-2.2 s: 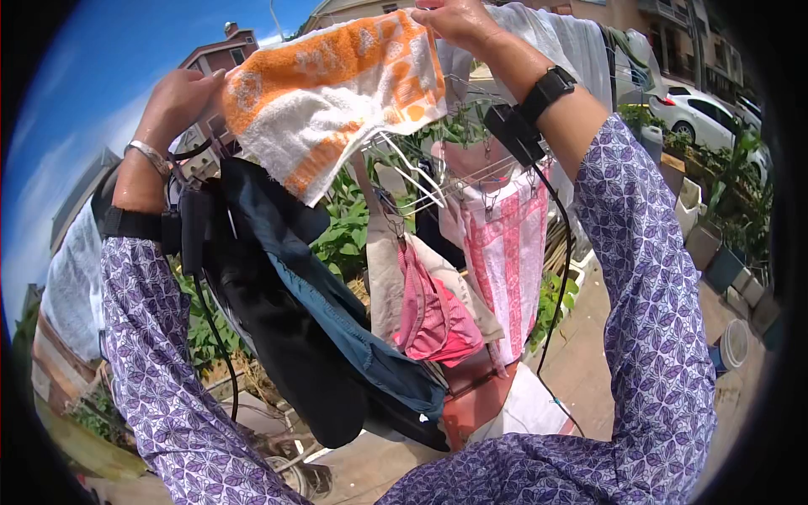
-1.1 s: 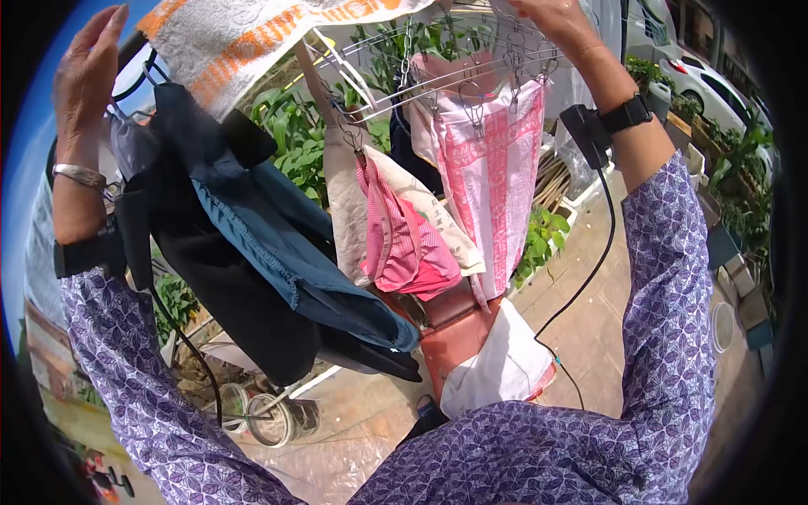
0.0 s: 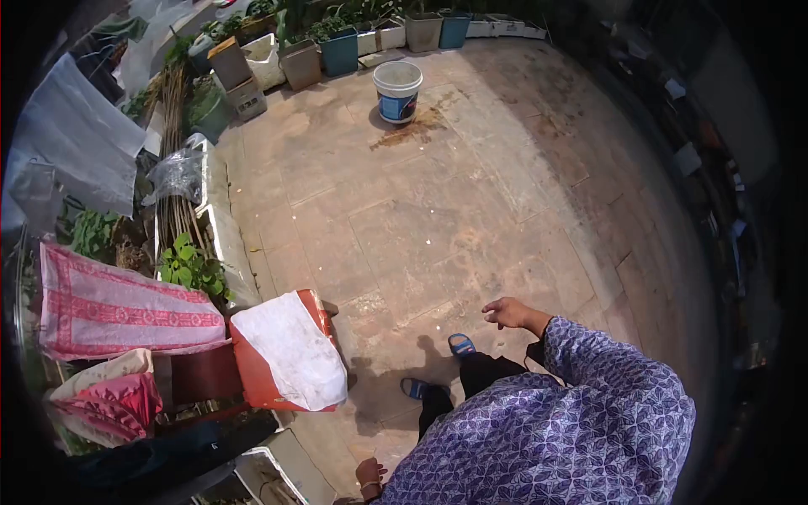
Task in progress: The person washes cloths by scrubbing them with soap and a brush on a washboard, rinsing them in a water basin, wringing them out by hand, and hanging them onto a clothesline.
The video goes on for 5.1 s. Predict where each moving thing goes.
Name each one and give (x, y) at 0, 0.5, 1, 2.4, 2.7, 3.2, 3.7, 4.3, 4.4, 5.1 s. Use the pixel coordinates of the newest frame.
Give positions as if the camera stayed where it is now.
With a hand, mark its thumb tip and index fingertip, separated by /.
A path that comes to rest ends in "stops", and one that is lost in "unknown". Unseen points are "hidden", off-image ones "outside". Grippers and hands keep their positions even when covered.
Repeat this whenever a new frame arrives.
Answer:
left hand: (373, 460)/(375, 459) (428, 335)/(428, 335) (479, 207)/(477, 210) (575, 44)/(574, 45) (565, 53)/(563, 55) (583, 28)/(582, 30) (580, 30)/(580, 32) (581, 4)/(580, 5) (579, 2)/(578, 3) outside
right hand: (489, 319)/(485, 312) (596, 270)/(593, 269) (615, 284)/(617, 285) (620, 100)/(621, 102) (626, 76)/(626, 78) (621, 68)/(621, 69) (621, 48)/(621, 49) (604, 30)/(604, 31) (602, 27)/(601, 28) outside

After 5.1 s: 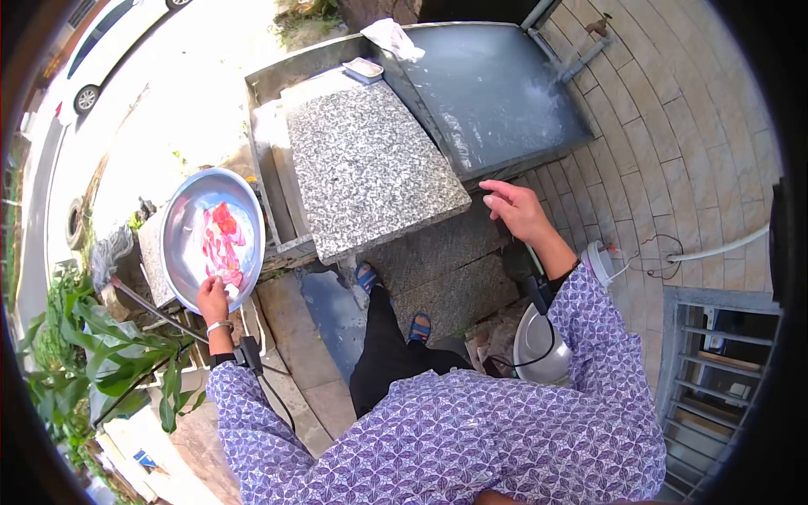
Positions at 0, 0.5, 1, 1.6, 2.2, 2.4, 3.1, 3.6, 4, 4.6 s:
pink and orange patterned cloth: (223, 245) (220, 236) (219, 242) (204, 228) (240, 45) (345, 108) (340, 136) (336, 163) (339, 159) (334, 155)
scrub brush: (362, 71) (347, 73) (360, 72) (411, 77) (515, 112) (477, 104) (337, 181) (348, 135) (349, 123) (350, 131)
left hand: (217, 277)/(218, 274) (227, 259)/(217, 263) (205, 266)/(209, 272) (174, 257)/(174, 256) (203, 57)/(202, 41) (326, 174)/(322, 165) (318, 205)/(326, 204) (327, 215)/(332, 215) (325, 217)/(332, 216) (314, 214)/(308, 196)
right hand: (489, 200)/(483, 186) (343, 82)/(343, 70) (357, 76)/(355, 63) (398, 74)/(399, 61) (505, 114)/(510, 101) (469, 99)/(466, 88) (342, 169)/(316, 153) (353, 140)/(340, 126) (353, 133)/(342, 120) (336, 109)/(337, 118)

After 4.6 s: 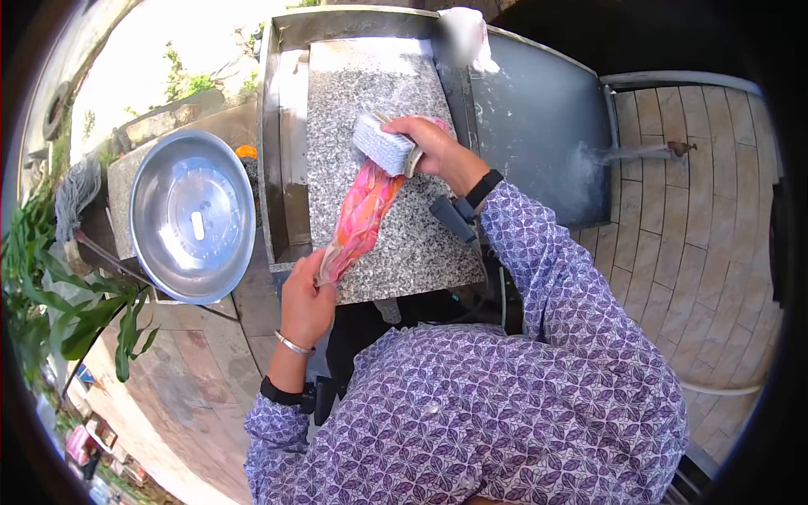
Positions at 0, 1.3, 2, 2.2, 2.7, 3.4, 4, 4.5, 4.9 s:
pink and orange patterned cloth: (367, 205) (398, 166) (405, 155) (411, 144) (411, 147) (416, 143) (480, 73) (371, 173) (365, 183)
scrub brush: (385, 144) (399, 90) (427, 74) (499, 117) (515, 154) (521, 164) (545, 147) (380, 128) (366, 121)
left hand: (329, 275)/(325, 249) (379, 276)/(380, 267) (393, 177)/(381, 176) (398, 161)/(384, 161) (398, 167)/(385, 165) (406, 152)/(393, 152) (440, 93)/(429, 91) (372, 230)/(366, 229) (360, 251)/(363, 255)
right hand: (383, 126)/(378, 133) (406, 107)/(396, 80) (430, 93)/(430, 64) (496, 128)/(505, 105) (512, 167)/(518, 150) (520, 171)/(521, 158) (535, 147)/(543, 137) (390, 150)/(378, 125) (376, 142)/(359, 116)

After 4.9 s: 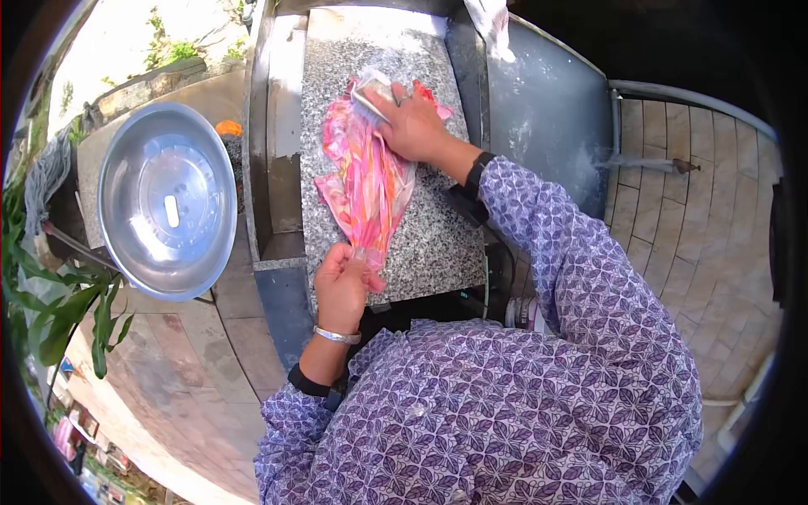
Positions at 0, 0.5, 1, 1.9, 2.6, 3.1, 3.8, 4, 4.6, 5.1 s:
pink and orange patterned cloth: (370, 174) (371, 173) (371, 181) (388, 129) (512, 25) (410, 110) (393, 153) (392, 153) (369, 168) (341, 169)
scrub brush: (372, 101) (374, 64) (367, 88) (358, 163) (535, 120) (423, 169) (376, 54) (375, 54) (376, 92) (402, 60)
left hand: (361, 252)/(364, 256) (365, 256)/(370, 255) (358, 253)/(366, 251) (363, 251)/(371, 251) (517, 103)/(529, 89) (411, 223)/(416, 202) (371, 173)/(357, 162) (361, 144)/(348, 139) (296, 211)/(308, 201) (242, 246)/(244, 225)
right hand: (383, 126)/(366, 95) (376, 87)/(370, 59) (380, 105)/(361, 79) (370, 185)/(336, 161) (528, 131)/(549, 108) (431, 194)/(413, 157) (381, 68)/(377, 45) (384, 69)/(379, 45) (379, 117)/(363, 84) (399, 78)/(397, 53)

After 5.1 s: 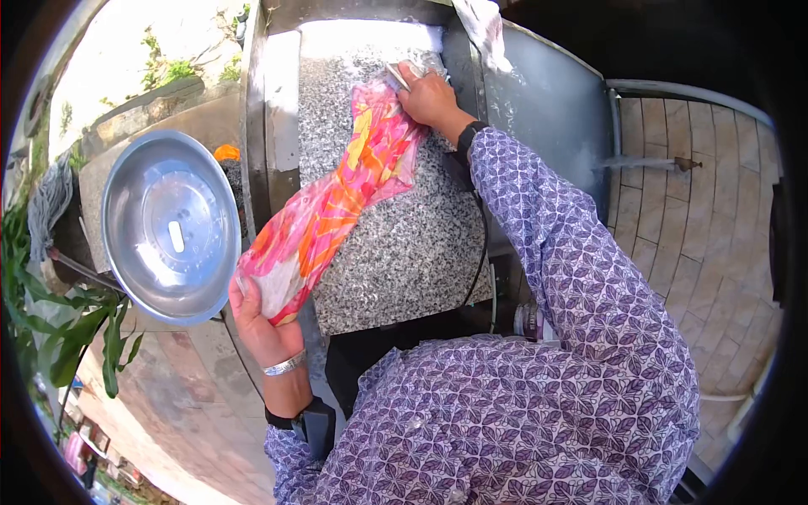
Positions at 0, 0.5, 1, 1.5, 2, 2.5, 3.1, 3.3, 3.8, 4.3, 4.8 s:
pink and orange patterned cloth: (341, 196) (334, 213) (354, 198) (405, 112) (394, 151) (380, 185) (372, 193) (375, 176) (369, 203) (429, 117) (399, 136)
scrub brush: (396, 77) (355, 114) (327, 210) (462, 87) (506, 121) (390, 97) (369, 141) (390, 76) (356, 146) (445, 68) (504, 116)
left hand: (247, 277)/(248, 255) (259, 291)/(265, 266) (308, 303)/(313, 287) (379, 92)/(399, 79) (344, 184)/(355, 180) (327, 242)/(338, 227) (336, 281)/(342, 265) (333, 280)/(337, 262) (340, 306)/(343, 283) (445, 198)/(443, 162) (396, 194)/(396, 177)
right hand: (394, 96)/(392, 69) (361, 135)/(353, 103) (344, 210)/(316, 180) (451, 96)/(462, 61) (503, 136)/(510, 115) (403, 117)/(400, 91) (377, 164)/(362, 133) (395, 96)/(394, 72) (363, 171)/(348, 138) (446, 88)/(453, 57) (503, 128)/(510, 103)

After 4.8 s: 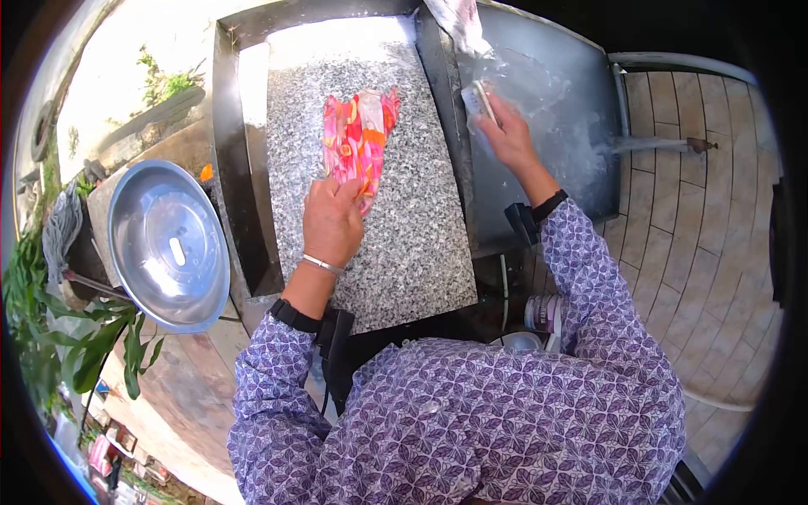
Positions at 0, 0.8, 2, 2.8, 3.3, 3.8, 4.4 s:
pink and orange patterned cloth: (357, 143) (335, 179) (332, 184) (330, 183) (329, 187) (329, 202) (333, 182)
scrub brush: (480, 105) (341, 82) (330, 82) (334, 84) (325, 103) (313, 167) (329, 113)
left hand: (361, 203)/(358, 187) (335, 240)/(328, 235) (323, 239)/(321, 236) (328, 250)/(327, 245) (327, 256)/(327, 250) (330, 255)/(329, 248) (336, 252)/(331, 248)
right hand: (479, 118)/(486, 89) (346, 104)/(339, 76) (334, 106)/(325, 77) (340, 99)/(331, 72) (332, 117)/(325, 90) (328, 191)/(303, 158) (337, 137)/(321, 108)

